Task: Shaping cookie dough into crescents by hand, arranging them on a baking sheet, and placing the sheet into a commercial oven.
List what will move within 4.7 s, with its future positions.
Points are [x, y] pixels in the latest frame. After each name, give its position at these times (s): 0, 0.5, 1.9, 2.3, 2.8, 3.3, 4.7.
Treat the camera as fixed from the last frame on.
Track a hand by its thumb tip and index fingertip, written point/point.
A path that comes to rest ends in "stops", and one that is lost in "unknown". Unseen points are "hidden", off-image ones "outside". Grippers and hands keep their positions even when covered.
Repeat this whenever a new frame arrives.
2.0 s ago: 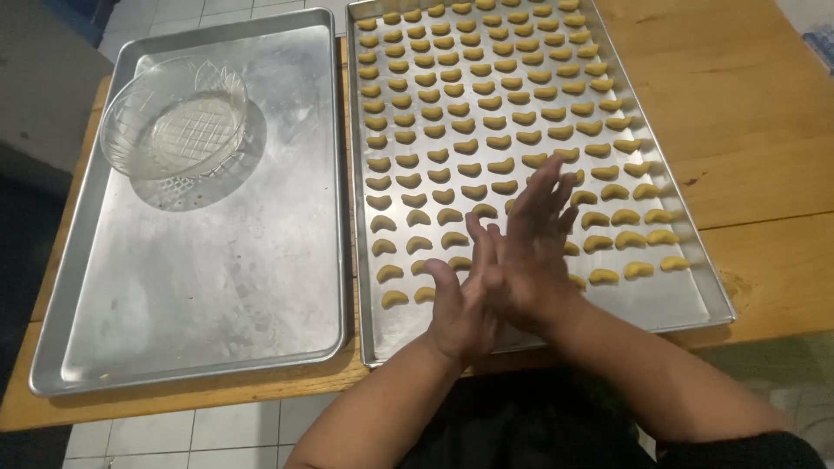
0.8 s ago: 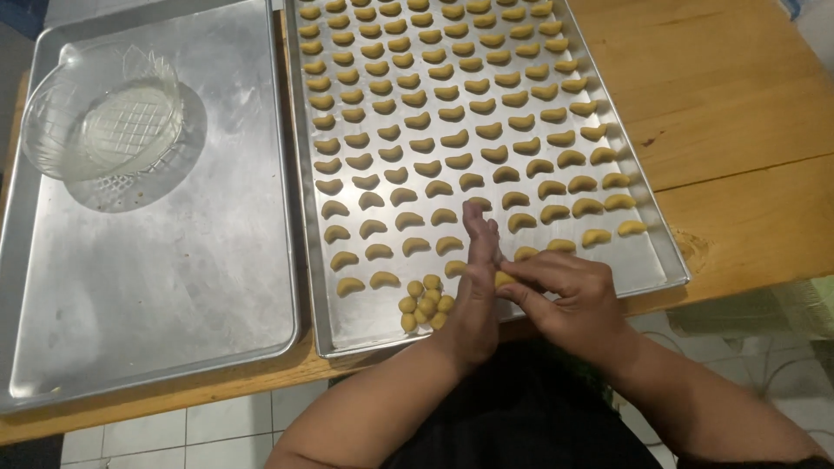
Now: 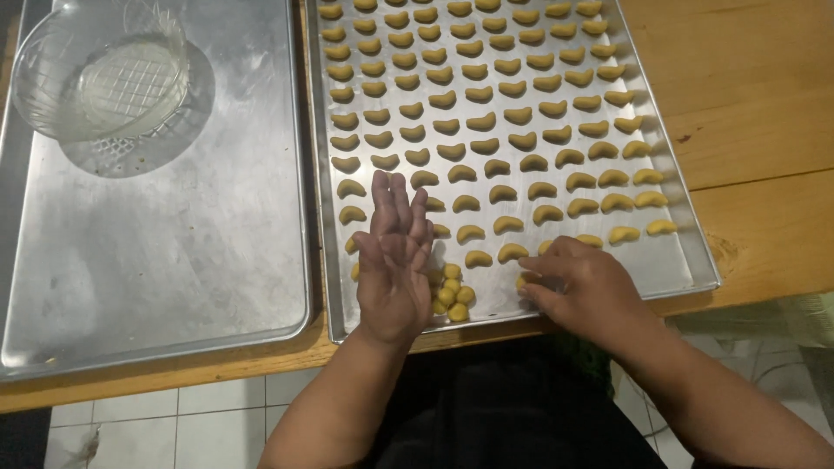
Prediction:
yellow cookie dough piece: hidden [469, 299] hidden hidden hidden [496, 279] [562, 276]
left hand: [351, 235]/[376, 177] [366, 229]/[402, 185] [401, 239]/[499, 193] [397, 248]/[491, 190] [406, 232]/[524, 153] [410, 234]/[502, 187] [370, 216]/[386, 173]
right hand: [526, 290]/[522, 266] [472, 310]/[474, 291] [446, 244]/[530, 155] [476, 264]/[547, 145] [427, 312]/[481, 202] [494, 309]/[502, 263] [552, 292]/[556, 266]

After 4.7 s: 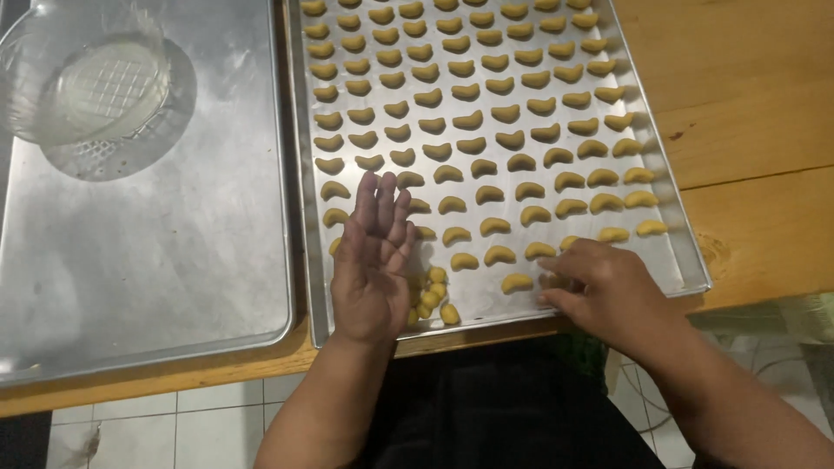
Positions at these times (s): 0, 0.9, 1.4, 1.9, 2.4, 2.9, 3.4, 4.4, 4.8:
yellow cookie dough piece: hidden [419, 281] hidden hidden hidden hidden [479, 284] [597, 267] [599, 270]
left hand: [346, 225]/[366, 179] [360, 220]/[444, 197] [369, 315]/[421, 202] [348, 168]/[470, 122] [335, 195]/[459, 128] [328, 223]/[449, 138] [389, 227]/[480, 174] [424, 217]/[420, 167] [342, 218]/[369, 171]
right hand: [539, 297]/[543, 271] [424, 301]/[403, 256] [416, 354]/[426, 208] [416, 260]/[465, 129] [388, 263]/[449, 152] [402, 268]/[450, 134] [478, 296]/[477, 274] [605, 271]/[603, 250] [467, 295]/[461, 276]

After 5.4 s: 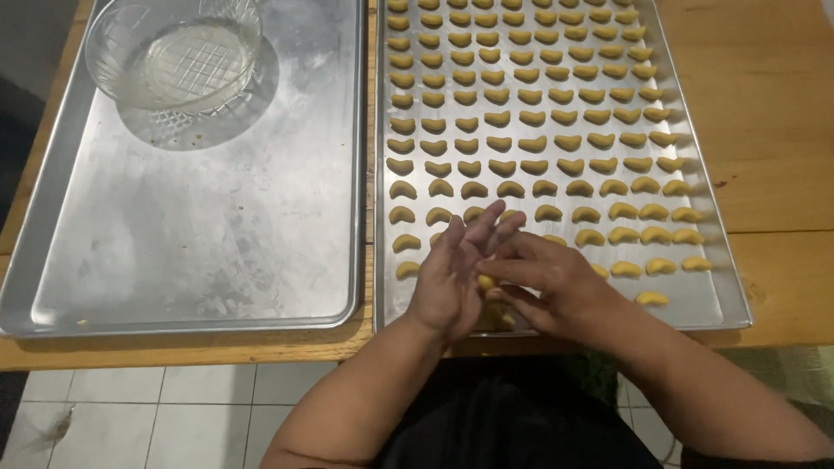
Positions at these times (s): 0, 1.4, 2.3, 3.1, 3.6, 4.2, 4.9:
left hand: [449, 220]/[496, 198] [454, 261]/[524, 186] [402, 238]/[474, 190] [369, 229]/[379, 178] [387, 231]/[398, 187] [394, 230]/[482, 212] [408, 266]/[484, 203]
right hand: [490, 295]/[477, 275] [465, 355]/[504, 212] [483, 290]/[485, 267] [482, 269]/[484, 260] [460, 306]/[476, 303] [469, 284]/[450, 200] [438, 328]/[483, 197]

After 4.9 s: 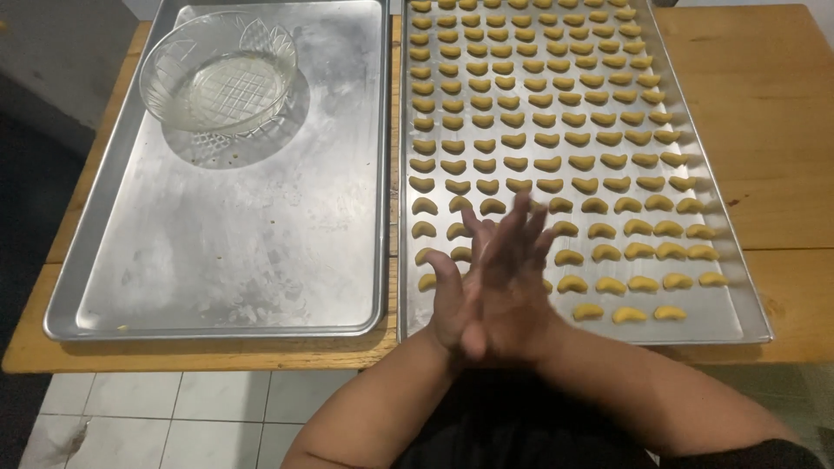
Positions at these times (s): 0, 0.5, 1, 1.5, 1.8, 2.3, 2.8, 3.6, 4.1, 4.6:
yellow cookie dough piece: hidden hidden [476, 284] [460, 280] [456, 279] [445, 305] [450, 304] hidden hidden hidden
left hand: [445, 273]/[512, 217] [429, 237]/[517, 191] [404, 235]/[492, 200] [406, 260]/[435, 195] [381, 274]/[398, 209] [342, 258]/[376, 208] [355, 257]/[391, 206] [453, 235]/[517, 221] [472, 132]/[562, 136] [472, 195]/[564, 165]
right hand: [466, 338]/[508, 214] [463, 267]/[526, 179] [506, 299]/[505, 218] [464, 286]/[457, 273] [457, 285]/[455, 271] [449, 310]/[453, 299] [481, 305]/[479, 295] [508, 303]/[505, 289] [511, 261]/[532, 151] [512, 182]/[564, 111]

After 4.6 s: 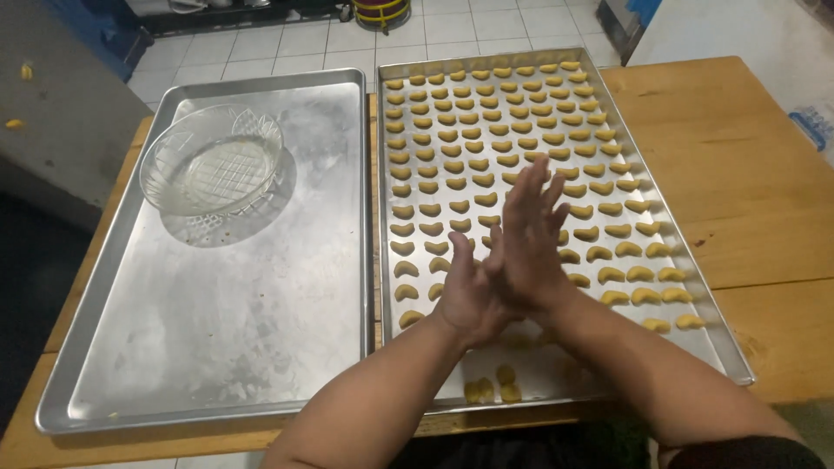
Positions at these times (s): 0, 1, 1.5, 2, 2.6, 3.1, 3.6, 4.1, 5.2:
yellow cookie dough piece: hidden hidden hidden hidden hidden hidden [497, 292] [501, 292] [533, 366]
left hand: [441, 264]/[523, 230] [435, 233]/[528, 223] [440, 238]/[527, 212] [442, 247]/[520, 219] [445, 253]/[528, 193] [442, 245]/[533, 195] [431, 241]/[523, 221] [442, 239]/[497, 211] [444, 292]/[460, 266]
right hand: [480, 245]/[522, 177] [496, 262]/[540, 192] [465, 302]/[509, 224] [487, 319]/[519, 214] [474, 337]/[510, 227] [501, 289]/[533, 203] [516, 282]/[528, 195] [499, 301]/[497, 284] [542, 370]/[537, 354]

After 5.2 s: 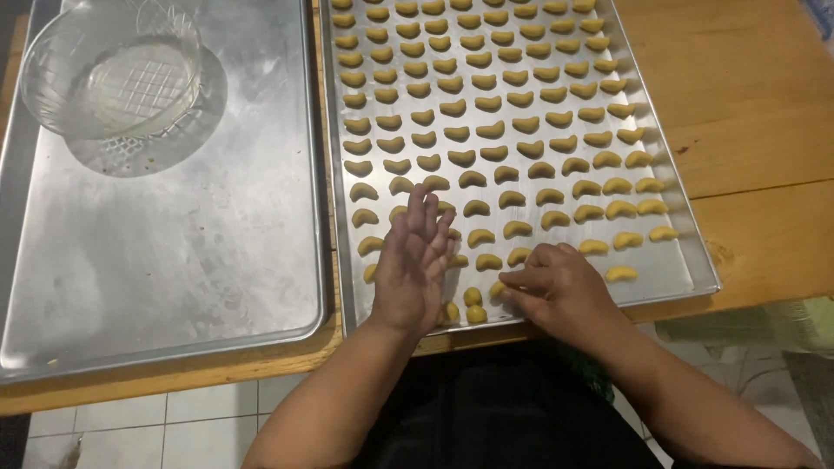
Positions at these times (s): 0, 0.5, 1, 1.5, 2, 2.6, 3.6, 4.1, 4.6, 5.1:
yellow cookie dough piece: [472, 297] [469, 295] [439, 278] hidden hidden hidden hidden [424, 206] hidden hidden
left hand: [394, 215]/[417, 187] [406, 223]/[426, 188] [397, 218]/[432, 190] [364, 204]/[444, 189] [357, 124]/[475, 121] [373, 148]/[462, 139] [377, 204]/[441, 120] [350, 145]/[460, 126] [382, 147]/[473, 118] [371, 157]/[452, 124]
right hand: [508, 293]/[503, 278] [471, 299]/[486, 295] [449, 282]/[440, 264] [423, 348]/[402, 215] [422, 158]/[474, 58] [407, 261]/[417, 150] [398, 243]/[429, 139] [430, 189]/[459, 95] [410, 216]/[450, 119] [424, 235]/[440, 138]

